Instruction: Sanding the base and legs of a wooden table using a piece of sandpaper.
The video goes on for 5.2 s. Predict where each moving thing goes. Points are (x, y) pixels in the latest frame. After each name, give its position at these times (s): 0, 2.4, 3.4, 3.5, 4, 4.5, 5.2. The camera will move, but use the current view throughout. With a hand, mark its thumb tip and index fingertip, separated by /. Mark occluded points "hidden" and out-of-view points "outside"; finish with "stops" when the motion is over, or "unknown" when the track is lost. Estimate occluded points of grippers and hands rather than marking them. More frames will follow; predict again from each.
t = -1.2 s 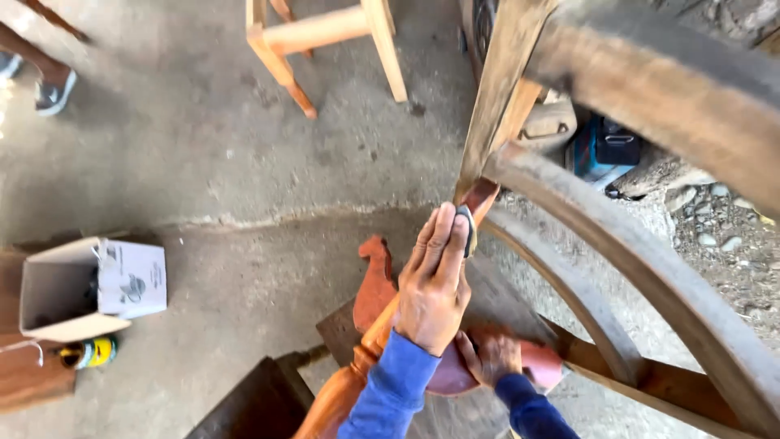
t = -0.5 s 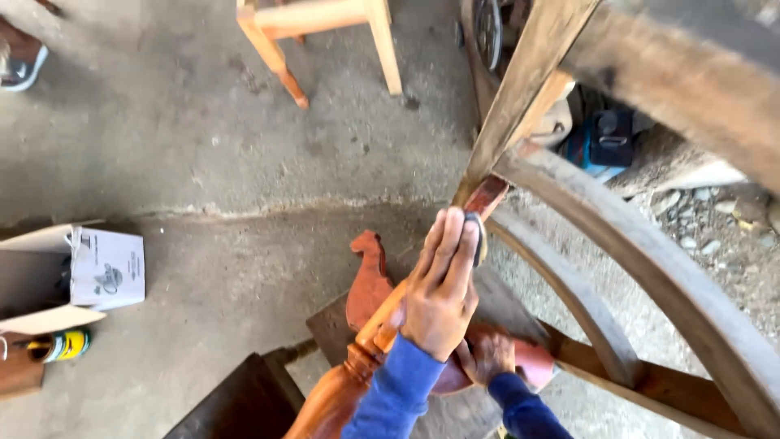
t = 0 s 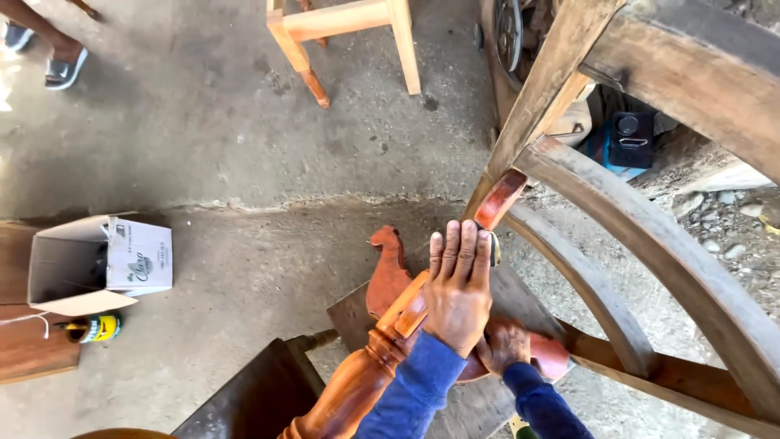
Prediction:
folded piece of dark sandpaper: (492, 248) (420, 39) (513, 115) (503, 102) hidden hidden (345, 385)
left hand: (479, 268)/(481, 230) (435, 72)/(415, 49) (516, 142)/(504, 112) (502, 118)/(492, 84) (345, 382)/(322, 377) (358, 400)/(335, 385) (391, 360)/(372, 343)
right hand: (472, 330)/(479, 329) (491, 342)/(494, 327) (486, 318)/(490, 302) (486, 317)/(489, 297) (473, 315)/(483, 302) (475, 330)/(483, 313) (474, 326)/(483, 313)

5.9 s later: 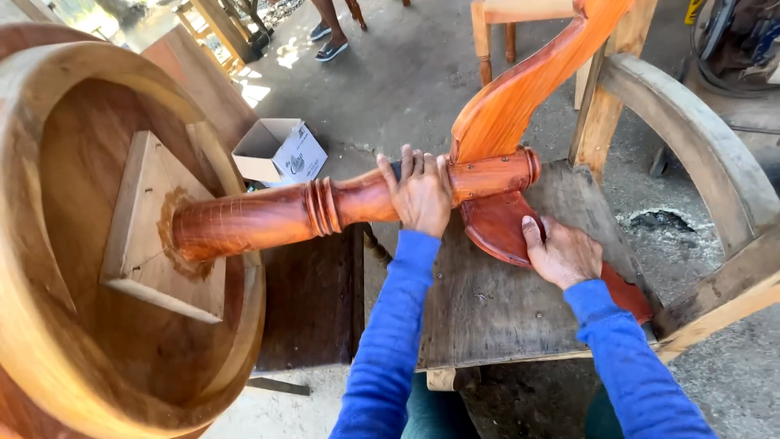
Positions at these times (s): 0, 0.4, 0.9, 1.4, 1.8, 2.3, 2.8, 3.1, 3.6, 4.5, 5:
folded piece of dark sandpaper: (399, 172) (401, 178) (406, 186) (411, 194) (379, 197) (341, 201) (305, 204) (300, 222) (284, 198) (312, 182) (330, 181)
left hand: (438, 166)/(430, 168) (443, 172)/(433, 170) (443, 201)/(435, 179) (451, 206)/(440, 184) (430, 274)/(425, 249) (381, 174)/(366, 163) (341, 191)/(332, 176) (332, 218)/(319, 199) (329, 187)/(319, 175) (354, 170)/(343, 152) (374, 173)/(363, 163)
right hand: (527, 222)/(541, 230) (528, 226)/(544, 238) (534, 235)/(545, 246) (539, 241)/(551, 245) (545, 239)/(558, 245) (549, 238)/(561, 243) (553, 241)/(567, 241) (551, 241)/(566, 242) (562, 238)/(578, 249) (550, 226)/(563, 228) (544, 221)/(564, 231)

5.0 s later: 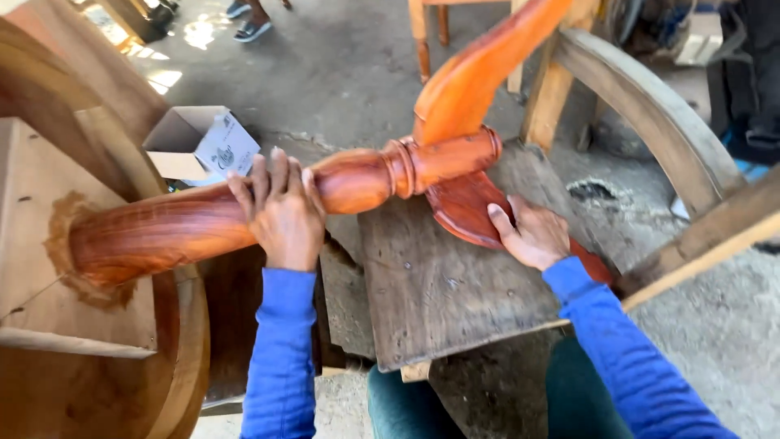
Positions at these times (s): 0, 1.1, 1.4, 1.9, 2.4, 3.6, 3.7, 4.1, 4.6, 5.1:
folded piece of dark sandpaper: (253, 187) hidden hidden hidden hidden hidden (440, 141) (445, 150) (444, 151) (434, 156)
left hand: (308, 173)/(293, 162) (387, 142)/(372, 147) (410, 158)/(392, 142) (473, 201)/(455, 179) (477, 178)/(465, 166) (454, 161)/(452, 154) (448, 156)/(442, 148) (452, 161)/(439, 149) (450, 162)/(438, 150) (443, 167)/(434, 153)
right hand: (496, 213)/(514, 220) (518, 211)/(532, 214) (523, 207)/(535, 207) (522, 208)/(537, 217) (519, 194)/(530, 202) (513, 212)/(531, 161) (516, 210)/(532, 161) (531, 211)/(541, 164) (536, 214)/(543, 164) (529, 217)/(533, 174)

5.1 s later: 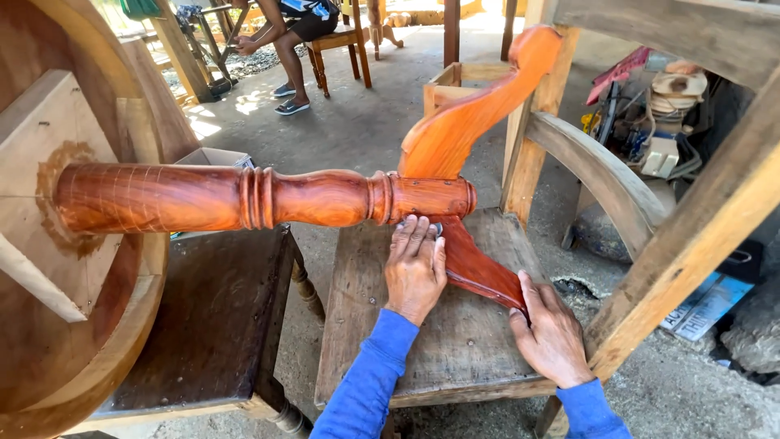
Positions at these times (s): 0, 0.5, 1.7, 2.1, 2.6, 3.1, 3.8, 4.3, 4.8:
folded piece of dark sandpaper: (434, 229) (417, 220) hidden (449, 225) (472, 249) (409, 211) (402, 202) (413, 225) hidden
left hand: (440, 241)/(434, 227) (424, 232)/(420, 221) (468, 221)/(460, 221) (462, 245)/(458, 239) (470, 271)/(469, 252) (414, 221)/(410, 209) (405, 215)/(406, 209) (417, 247)/(417, 238) (386, 165)/(376, 154)
right hand: (515, 313)/(525, 271) (505, 313)/(510, 259) (502, 305)/(529, 257) (507, 313)/(536, 262) (519, 316)/(528, 264) (513, 317)/(523, 268) (502, 307)/(521, 262) (502, 306)/(525, 259) (463, 275)/(483, 231)

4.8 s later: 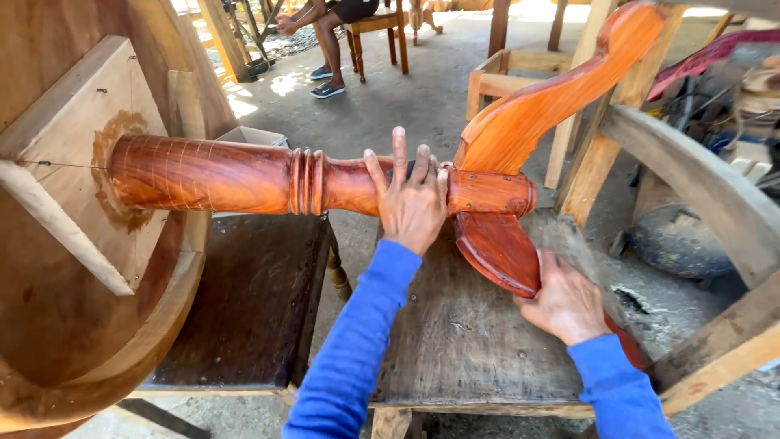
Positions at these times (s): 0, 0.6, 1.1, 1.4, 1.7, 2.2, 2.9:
left hand: (443, 174)/(431, 160) (431, 237)/(424, 210) (400, 155)/(384, 169) (389, 150)/(375, 151) (382, 187)/(372, 172) (384, 167)/(373, 150) (378, 187)/(366, 166)

